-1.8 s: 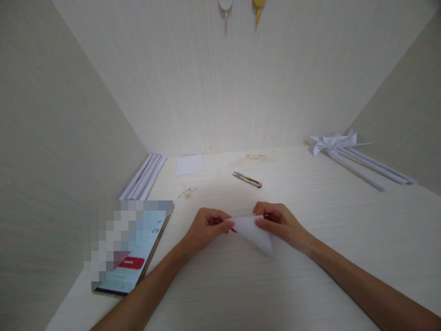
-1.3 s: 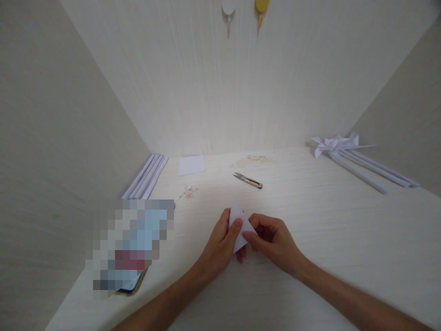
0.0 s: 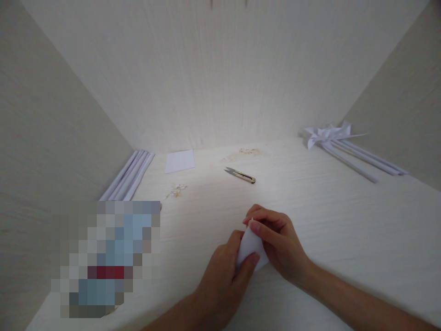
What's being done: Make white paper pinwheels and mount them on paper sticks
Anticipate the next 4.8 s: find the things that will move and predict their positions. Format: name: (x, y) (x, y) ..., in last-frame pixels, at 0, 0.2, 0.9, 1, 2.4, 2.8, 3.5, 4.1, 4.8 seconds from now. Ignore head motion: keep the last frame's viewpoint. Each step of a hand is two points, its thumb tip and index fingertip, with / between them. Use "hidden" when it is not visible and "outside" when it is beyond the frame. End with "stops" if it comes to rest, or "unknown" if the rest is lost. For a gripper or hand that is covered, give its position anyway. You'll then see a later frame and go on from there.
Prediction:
white paper square with diagonal folds: (252, 246) (251, 247) (253, 249) (252, 250) (228, 216) (223, 217) (222, 218) (221, 220) (227, 251)
left hand: (256, 252)/(254, 245) (256, 252)/(253, 244) (256, 253)/(255, 248) (255, 253)/(253, 245) (204, 202)/(207, 196) (198, 198)/(204, 197) (197, 199)/(204, 199) (193, 199)/(202, 203) (214, 208)/(219, 217)
right hand: (250, 225)/(250, 226) (250, 224)/(251, 225) (252, 223)/(253, 230) (249, 221)/(249, 228) (252, 206)/(258, 214) (248, 208)/(253, 217) (246, 210)/(252, 218) (245, 210)/(252, 220) (228, 244)/(221, 249)

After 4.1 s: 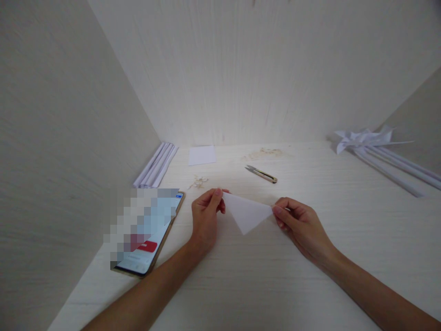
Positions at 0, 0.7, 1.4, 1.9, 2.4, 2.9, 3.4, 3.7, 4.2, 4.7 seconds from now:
white paper square with diagonal folds: (246, 212) (253, 241) (253, 236) (249, 234) stops
left hand: (222, 189)/(228, 194) (241, 200)/(245, 209) (250, 206)/(250, 208) (247, 204)/(249, 210) (244, 202)/(250, 211) (247, 202)/(250, 210) (249, 204)/(251, 211) (247, 202)/(251, 210) (243, 200)/(250, 208) (249, 203)/(252, 208)
right hand: (271, 206)/(276, 216) (256, 234)/(246, 239) (254, 228)/(255, 240) (250, 230)/(253, 243) (248, 230)/(251, 243) (249, 229)/(249, 240) (249, 229)/(247, 237) (249, 230)/(247, 236) (250, 230)/(242, 229) (250, 228)/(248, 232)

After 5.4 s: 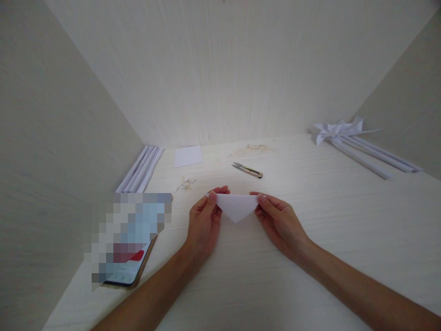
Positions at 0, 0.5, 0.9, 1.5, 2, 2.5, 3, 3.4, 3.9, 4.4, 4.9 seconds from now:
left hand: (216, 192)/(219, 190) (223, 194)/(228, 190) (223, 194)/(229, 190) (219, 191)/(229, 193) (220, 191)/(232, 194) (220, 190)/(231, 194) (219, 190)/(230, 194) (224, 193)/(231, 197) (231, 200)/(234, 200) (228, 200)/(225, 201) (207, 186)/(225, 196)

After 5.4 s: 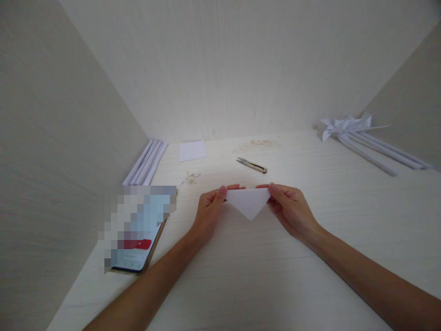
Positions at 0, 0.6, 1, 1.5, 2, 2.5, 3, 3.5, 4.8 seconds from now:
white paper square with diagonal folds: (249, 201) (246, 204) (248, 209) (243, 206) (242, 222) (239, 222) (240, 220) (240, 221) (238, 213)
left hand: (226, 185)/(239, 186) (223, 181)/(236, 190) (227, 182)/(238, 195) (228, 186)/(234, 194) (252, 208)/(245, 205) (229, 186)/(241, 201) (242, 199)/(242, 206) (227, 187)/(230, 199) (231, 188)/(227, 205)
right hand: (268, 185)/(258, 188) (269, 186)/(259, 192) (268, 187)/(261, 196) (253, 200)/(252, 203) (246, 216)/(258, 229) (246, 220)/(253, 230) (247, 216)/(256, 227) (248, 219)/(258, 229) (247, 214)/(256, 223)

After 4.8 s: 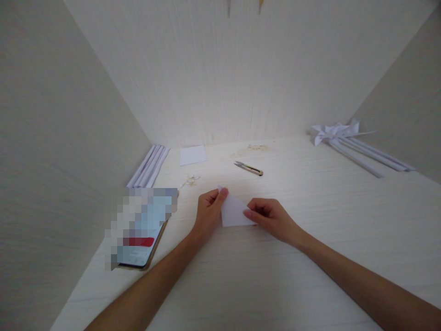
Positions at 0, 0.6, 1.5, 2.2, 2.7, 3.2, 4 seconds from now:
white paper square with diagonal folds: (234, 211) (241, 198) (237, 211) (238, 202) (222, 196) (236, 218) (245, 188)
left hand: (228, 189)/(224, 205) (231, 191)/(235, 200) (236, 197)/(232, 196) (229, 190)/(227, 194) (208, 180)/(208, 193) (228, 190)/(223, 208) (234, 195)/(235, 196)
right hand: (243, 212)/(251, 220) (251, 199)/(247, 204) (250, 211)/(239, 198) (247, 210)/(249, 219) (245, 216)/(252, 224) (248, 220)/(242, 216) (255, 195)/(255, 196)

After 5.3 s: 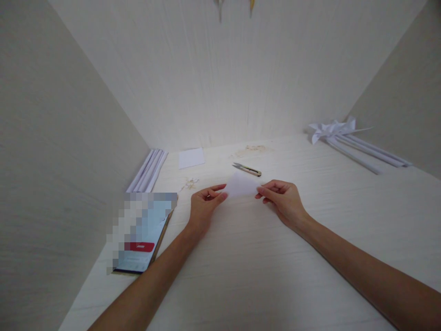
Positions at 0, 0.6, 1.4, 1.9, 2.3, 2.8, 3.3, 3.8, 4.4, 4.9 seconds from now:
left hand: (228, 194)/(220, 201) (226, 190)/(223, 193) (233, 194)/(233, 195) (236, 198)/(230, 205) (236, 199)/(230, 206) (236, 198)/(229, 207) (236, 199)/(229, 206) (236, 198)/(228, 208) (235, 197)/(233, 199) (236, 198)/(232, 206)
right hand: (257, 188)/(260, 191) (261, 182)/(264, 184) (251, 193)/(252, 184) (256, 188)/(254, 187) (258, 186)/(253, 184) (257, 187)/(253, 185) (258, 186)/(255, 187) (257, 186)/(253, 184) (256, 187)/(251, 186) (254, 189)/(252, 190)

